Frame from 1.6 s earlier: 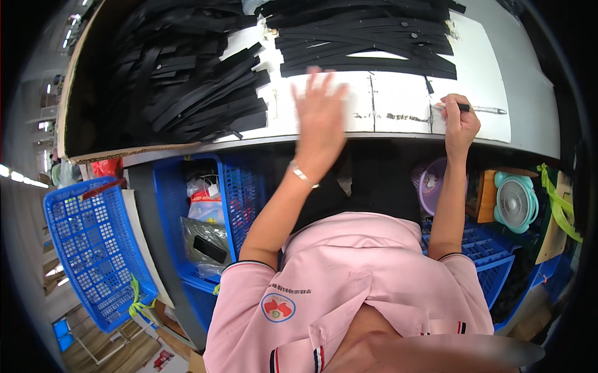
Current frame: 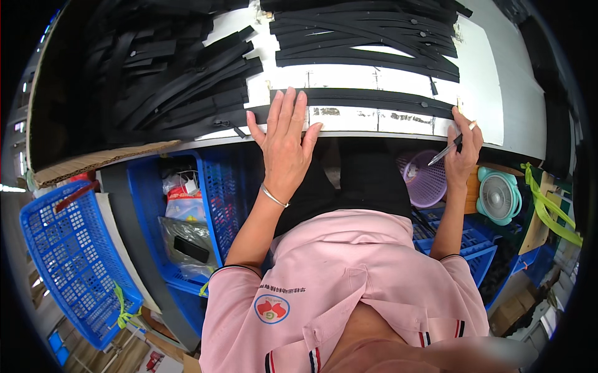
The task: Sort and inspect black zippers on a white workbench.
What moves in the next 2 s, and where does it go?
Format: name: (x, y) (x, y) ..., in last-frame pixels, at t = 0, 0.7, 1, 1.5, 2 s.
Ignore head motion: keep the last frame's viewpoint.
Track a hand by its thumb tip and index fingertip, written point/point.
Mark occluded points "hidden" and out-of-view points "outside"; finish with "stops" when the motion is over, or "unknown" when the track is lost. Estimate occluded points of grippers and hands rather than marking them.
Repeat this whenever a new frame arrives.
black zipper: (366, 98) (388, 99) (385, 99) (384, 100) (366, 99)
clear pen with black grip: (452, 144) (361, 82) (355, 86) (352, 90) (414, 93)
right hand: (450, 128)/(456, 113) (326, 85)/(324, 87) (322, 89)/(324, 93) (322, 100)/(327, 103) (376, 87)/(374, 92)

